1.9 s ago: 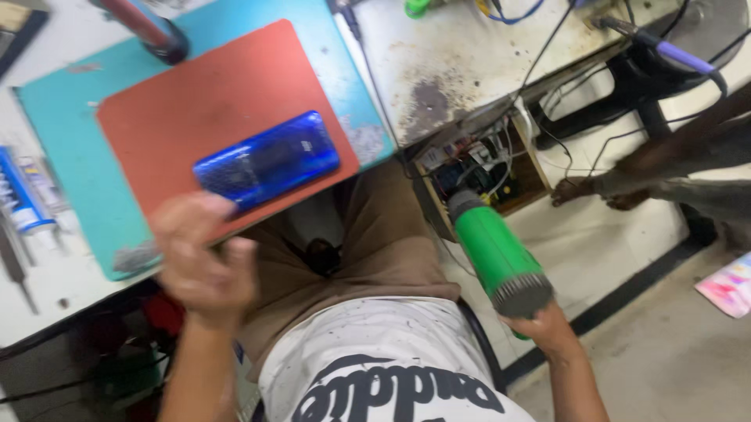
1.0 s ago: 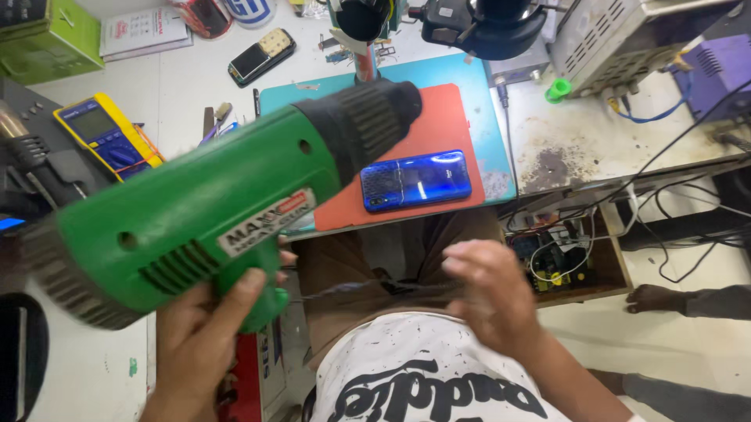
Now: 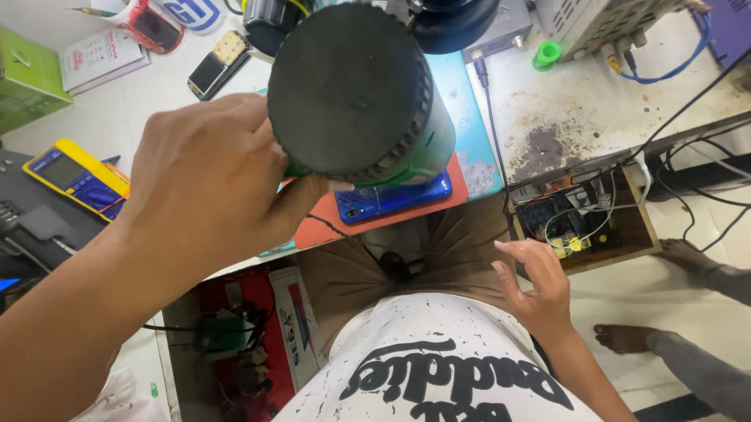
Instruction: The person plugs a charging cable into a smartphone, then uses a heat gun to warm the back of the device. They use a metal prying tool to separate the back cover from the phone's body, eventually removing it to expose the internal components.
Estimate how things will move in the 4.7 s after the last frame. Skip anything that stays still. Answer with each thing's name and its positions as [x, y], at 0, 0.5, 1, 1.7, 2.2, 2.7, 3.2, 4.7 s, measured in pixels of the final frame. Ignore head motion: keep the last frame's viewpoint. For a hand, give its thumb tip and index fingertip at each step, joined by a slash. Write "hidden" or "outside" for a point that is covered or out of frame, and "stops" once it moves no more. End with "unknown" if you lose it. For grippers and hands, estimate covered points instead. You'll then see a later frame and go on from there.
green heat gun: [366, 108] [341, 171] [222, 181] [378, 128] [382, 115] [268, 142] [298, 202] [259, 216]
left hand: [323, 173]/[287, 159] [302, 227]/[278, 201] [209, 238]/[182, 215] [346, 192]/[315, 167] [358, 182]/[320, 152] [273, 189]/[244, 168] [261, 250]/[224, 240] [241, 262]/[207, 260]
right hand: [495, 262]/[501, 244] [461, 221]/[466, 182] [447, 229]/[453, 183] [458, 231]/[464, 191] [457, 233]/[462, 193] [453, 238]/[464, 198] [465, 230]/[473, 188] [450, 231]/[455, 191]

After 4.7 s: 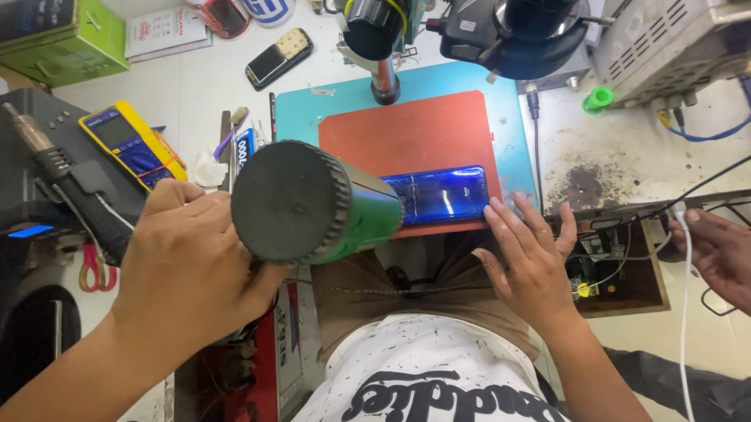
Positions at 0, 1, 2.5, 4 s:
green heat gun: [317, 206] [419, 132] [450, 170] [332, 213]
left hand: [294, 247]/[264, 240] [398, 194]/[361, 171] [411, 221]/[379, 197] [307, 259]/[275, 247]
right hand: [477, 250]/[489, 212] [504, 266]/[523, 229] [496, 262]/[512, 227] [484, 255]/[494, 219]

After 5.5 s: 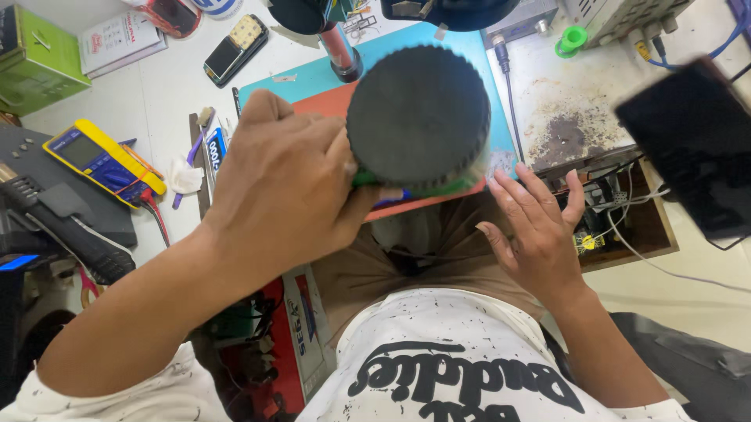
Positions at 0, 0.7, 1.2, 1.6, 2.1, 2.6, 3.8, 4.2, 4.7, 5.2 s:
green heat gun: [419, 124] [419, 117] [330, 99] [259, 143] [270, 213] [370, 156] [395, 132] [344, 109] [256, 158] [277, 224]
left hand: [389, 186]/[351, 162] [398, 182]/[354, 155] [327, 175]/[287, 152] [265, 206]/[232, 188] [255, 254]/[234, 252] [343, 210]/[318, 200] [359, 188]/[334, 176] [337, 173]/[294, 167] [260, 213]/[238, 196] [255, 262]/[231, 267]
right hand: [482, 223]/[493, 186] [483, 223]/[494, 187] [479, 223]/[489, 185] [471, 223]/[477, 183] [469, 222]/[476, 184] [476, 222]/[487, 187] [478, 221]/[490, 185] [481, 222]/[492, 185] [478, 221]/[487, 182] [477, 222]/[484, 183]

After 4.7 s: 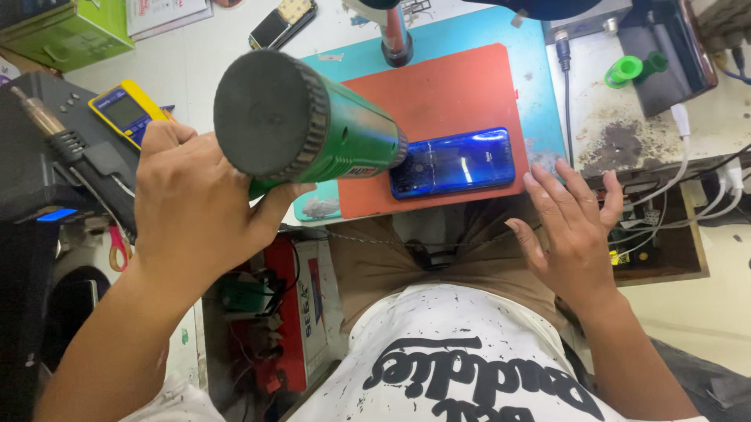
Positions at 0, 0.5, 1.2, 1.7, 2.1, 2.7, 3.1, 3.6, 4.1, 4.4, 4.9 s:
green heat gun: [307, 123] [321, 195] [456, 151] [446, 83] [371, 97] [297, 169] [357, 192] [446, 143] [444, 75] [460, 129] [455, 86]
left hand: [304, 181]/[284, 160] [294, 231]/[270, 233] [402, 186]/[383, 176] [423, 146]/[385, 131] [359, 161]/[336, 140] [285, 214]/[271, 201] [321, 231]/[308, 225] [406, 184]/[384, 177] [426, 146]/[396, 125] [413, 175]/[400, 166] [421, 148]/[386, 141]
right hand: [512, 220]/[528, 181] [511, 220]/[525, 181] [514, 225]/[536, 188] [517, 226]/[541, 188] [515, 225]/[537, 186] [503, 218]/[519, 178] [502, 218]/[520, 178] [519, 226]/[543, 186] [548, 227]/[563, 236] [554, 231]/[572, 248] [557, 232]/[571, 246]

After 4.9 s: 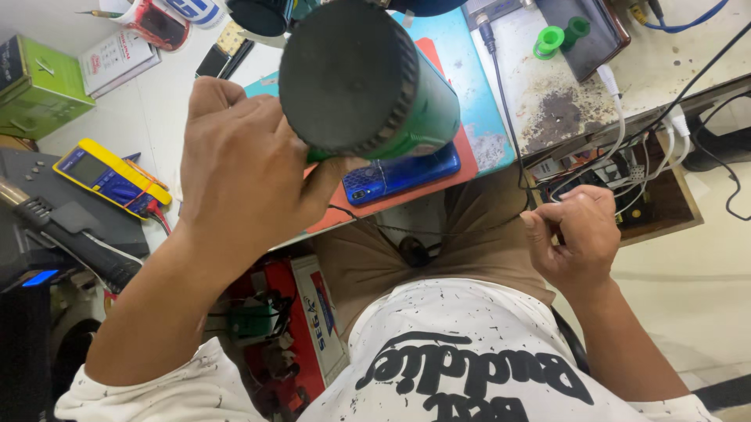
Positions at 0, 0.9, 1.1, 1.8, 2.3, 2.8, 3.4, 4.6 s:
green heat gun: [368, 87] [224, 185] [250, 216] [380, 154] [378, 117] [378, 149] [230, 251] outside
left hand: [351, 152]/[314, 151] [246, 230]/[223, 219] [251, 256]/[232, 251] [339, 198]/[315, 193] [346, 173]/[322, 164] [347, 198]/[321, 192] [237, 286]/[216, 266] [468, 318]/[476, 278]
right hand: [521, 208]/[537, 220] [500, 202]/[510, 203] [499, 204]/[510, 204] [513, 206]/[524, 209] [513, 206]/[521, 206] [491, 203]/[496, 174] [465, 206]/[468, 165] outside

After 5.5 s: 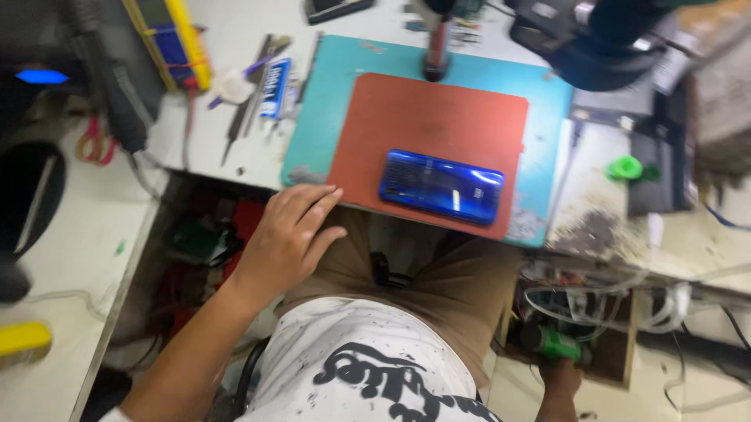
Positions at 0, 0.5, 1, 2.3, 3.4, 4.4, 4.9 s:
green heat gun: [552, 342] [546, 324] stops
thin metal prying tool: [252, 108] [252, 108] [252, 108] [252, 108] [252, 108] [260, 97] [427, 271]
left hand: [340, 229]/[335, 191] [257, 117]/[254, 103] [282, 98]/[274, 93] [334, 136]/[326, 101] [418, 202]/[424, 135] [261, 117]/[253, 112] [416, 279]/[415, 260]
right hand: [524, 342]/[563, 340] [556, 316]/[579, 315] unknown

